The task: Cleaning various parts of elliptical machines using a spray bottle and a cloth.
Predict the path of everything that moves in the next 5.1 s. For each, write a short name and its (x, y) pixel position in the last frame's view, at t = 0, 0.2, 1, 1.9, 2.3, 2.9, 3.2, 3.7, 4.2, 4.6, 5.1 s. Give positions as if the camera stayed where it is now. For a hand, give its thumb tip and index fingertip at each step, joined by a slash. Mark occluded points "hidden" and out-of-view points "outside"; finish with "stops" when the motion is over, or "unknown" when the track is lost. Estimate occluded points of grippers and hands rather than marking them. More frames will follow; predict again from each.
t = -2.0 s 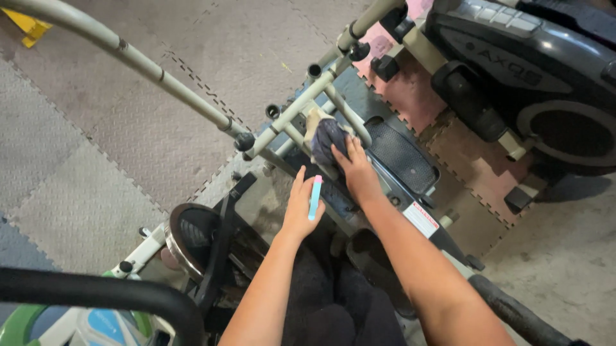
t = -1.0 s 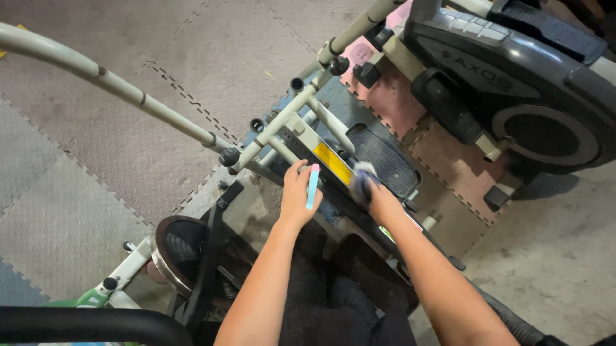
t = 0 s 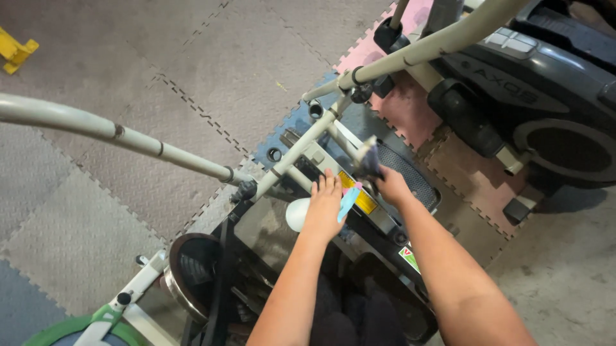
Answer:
white spray bottle with blue and pink trigger: (322, 210) (322, 209) (295, 224) (323, 274) (368, 315) outside (377, 339) (387, 293) (399, 291) (381, 272) (379, 272)
beige and navy cleaning cloth: (368, 160) (377, 178) (298, 139) (358, 248) (412, 296) (423, 345) outside (418, 325) (454, 298) (403, 281) (428, 267)
left hand: (341, 213)/(337, 176) (343, 210)/(334, 173) (300, 223)/(287, 202) (334, 284)/(332, 254) (378, 334)/(386, 303) outside outside/(394, 339) (382, 301)/(408, 285) (398, 297)/(421, 280) (375, 280)/(399, 265) (374, 282)/(396, 269)
right hand: (369, 179)/(368, 168) (377, 194)/(377, 189) (300, 169)/(299, 139) (370, 256)/(363, 244) (428, 323)/(414, 296) outside/(427, 339) outside/(414, 337) (419, 328)/(420, 317) (431, 292)/(435, 295) (384, 294)/(400, 281) (408, 265)/(429, 253)

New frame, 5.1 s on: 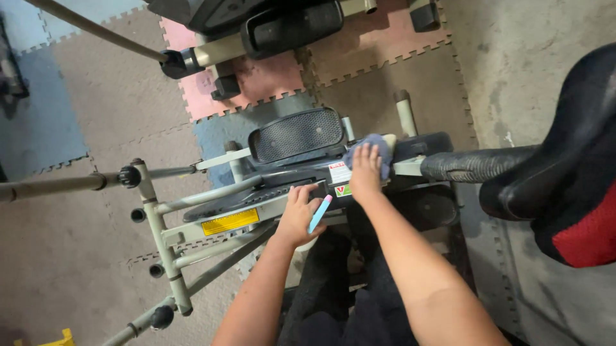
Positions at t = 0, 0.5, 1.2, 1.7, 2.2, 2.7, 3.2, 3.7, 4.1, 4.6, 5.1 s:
white spray bottle with blue and pink trigger: (316, 218) (327, 223) (387, 245) (397, 238) (400, 239) (375, 225) (341, 220) (314, 232) (314, 249) (326, 256) (310, 257)
beige and navy cleaning cloth: (372, 154) (375, 184) (410, 233) (416, 223) (405, 196) (393, 166) (380, 135) (337, 159) (369, 156) (328, 222) (309, 219)
left hand: (321, 226)/(323, 201) (330, 230)/(331, 206) (393, 255)/(388, 230) (402, 240)/(409, 210) (406, 249)/(415, 214) (379, 230)/(379, 202) (347, 221)/(342, 195) (323, 230)/(305, 211) (321, 250)/(305, 230) (343, 256)/(330, 238) (323, 248)/(311, 232)
right hand: (359, 170)/(360, 146) (395, 208)/(380, 189) (430, 238)/(422, 224) (427, 202)/(425, 195) (411, 187)/(409, 179) (396, 188)/(389, 180) (389, 163)/(383, 144) (347, 182)/(333, 165) (380, 176)/(372, 160) (344, 223)/(328, 215) (317, 230)/(308, 220)

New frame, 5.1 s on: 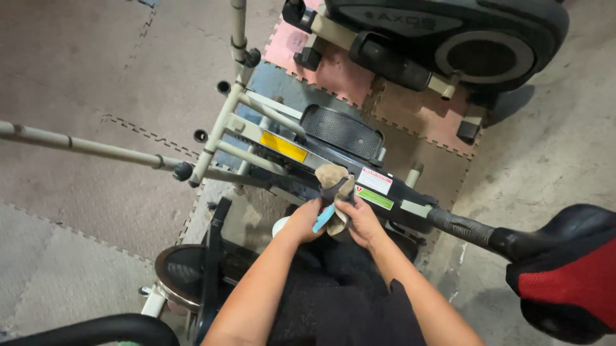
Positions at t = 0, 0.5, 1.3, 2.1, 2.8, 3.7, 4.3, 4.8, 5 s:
white spray bottle with blue and pink trigger: (312, 221) (319, 192) (319, 169) (323, 143) (315, 83) (301, 86) (297, 88) stops
beige and navy cleaning cloth: (336, 193) (361, 166) (396, 133) (372, 123) (364, 118) (355, 115) (343, 127) (310, 94) (310, 110)
left hand: (327, 221)/(326, 204) (333, 195)/(335, 179) (324, 171)/(315, 166) (332, 140)/(326, 132) (324, 88)/(324, 66) (305, 94)/(306, 72) (295, 96)/(301, 72) stops
right hand: (340, 203)/(336, 193) (370, 178)/(364, 159) (397, 145)/(399, 130) (375, 131)/(373, 122) (365, 120)/(362, 119) (352, 127)/(347, 121) (348, 132)/(344, 130) (313, 108)/(309, 106) (314, 120)/(311, 120)

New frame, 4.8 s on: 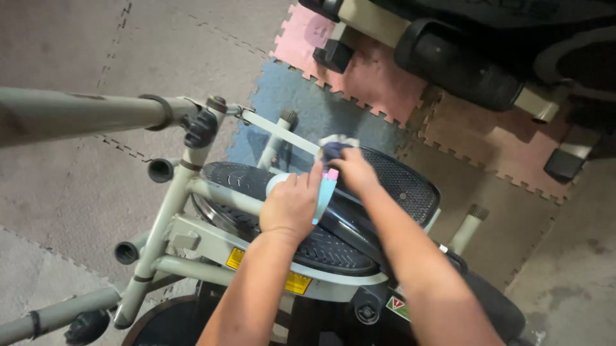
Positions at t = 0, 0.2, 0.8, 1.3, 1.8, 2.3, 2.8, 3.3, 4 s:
beige and navy cleaning cloth: (336, 149) (336, 163) (350, 163) (372, 151) (392, 204) (337, 154) (371, 192) (349, 163) (421, 206)
right hand: (340, 173)/(334, 167) (341, 180)/(337, 177) (360, 179)/(358, 174) (372, 165)/(373, 162) (389, 200)/(390, 198) (333, 167)/(339, 150) (382, 212)/(372, 200) (356, 186)/(353, 178) (396, 212)/(400, 210)

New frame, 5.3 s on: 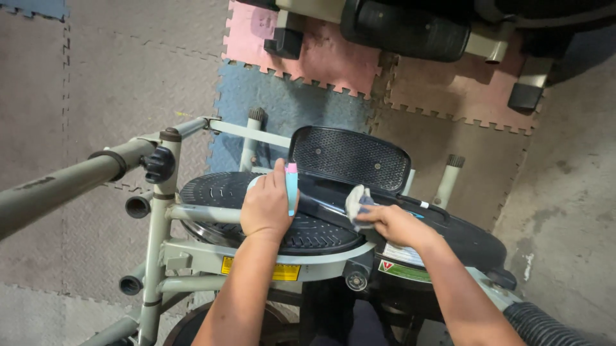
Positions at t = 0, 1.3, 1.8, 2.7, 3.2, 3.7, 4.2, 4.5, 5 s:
white spray bottle with blue and pink trigger: (279, 188) (275, 189) (279, 190) (364, 219) (349, 221) (351, 229) (349, 237) (365, 275) outside
beige and navy cleaning cloth: (360, 207) (366, 213) (315, 182) (461, 222) (479, 233) (433, 242) (456, 252) (421, 250) (452, 299)
left hand: (295, 188)/(279, 158) (294, 186)/(281, 158) (293, 189)/(279, 163) (362, 239)/(393, 208) (353, 245)/(368, 226) (356, 245)/(369, 233) (358, 250)/(364, 237) (379, 281)/(372, 263) outside
right hand: (378, 224)/(354, 217) (377, 224)/(358, 218) (318, 193)/(310, 186) (437, 213)/(436, 211) (459, 247)/(457, 231) (420, 241)/(420, 237) (444, 266)/(455, 249) (412, 250)/(410, 244) (450, 303)/(453, 284)

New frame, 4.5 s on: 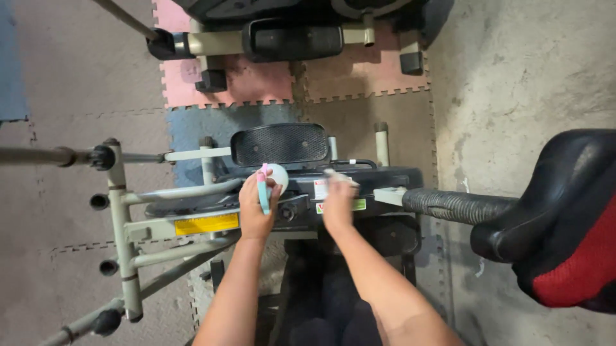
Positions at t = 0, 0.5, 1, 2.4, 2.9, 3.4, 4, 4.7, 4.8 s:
white spray bottle with blue and pink trigger: (269, 185) (270, 210) (357, 262) (552, 170) (597, 186) (590, 181) (562, 184) outside outside
beige and navy cleaning cloth: (339, 182) (373, 212) (408, 240) outside (585, 128) (558, 72) outside outside outside
left hand: (281, 187)/(271, 174) (287, 219)/(279, 202) (369, 264)/(372, 242) outside/(576, 144) outside/(610, 149) outside/(597, 150) outside/(575, 150) outside outside
right hand: (331, 183)/(331, 181) (372, 215)/(370, 200) (431, 241)/(414, 213) outside (581, 145)/(572, 112) (582, 72)/(570, 59) outside outside outside

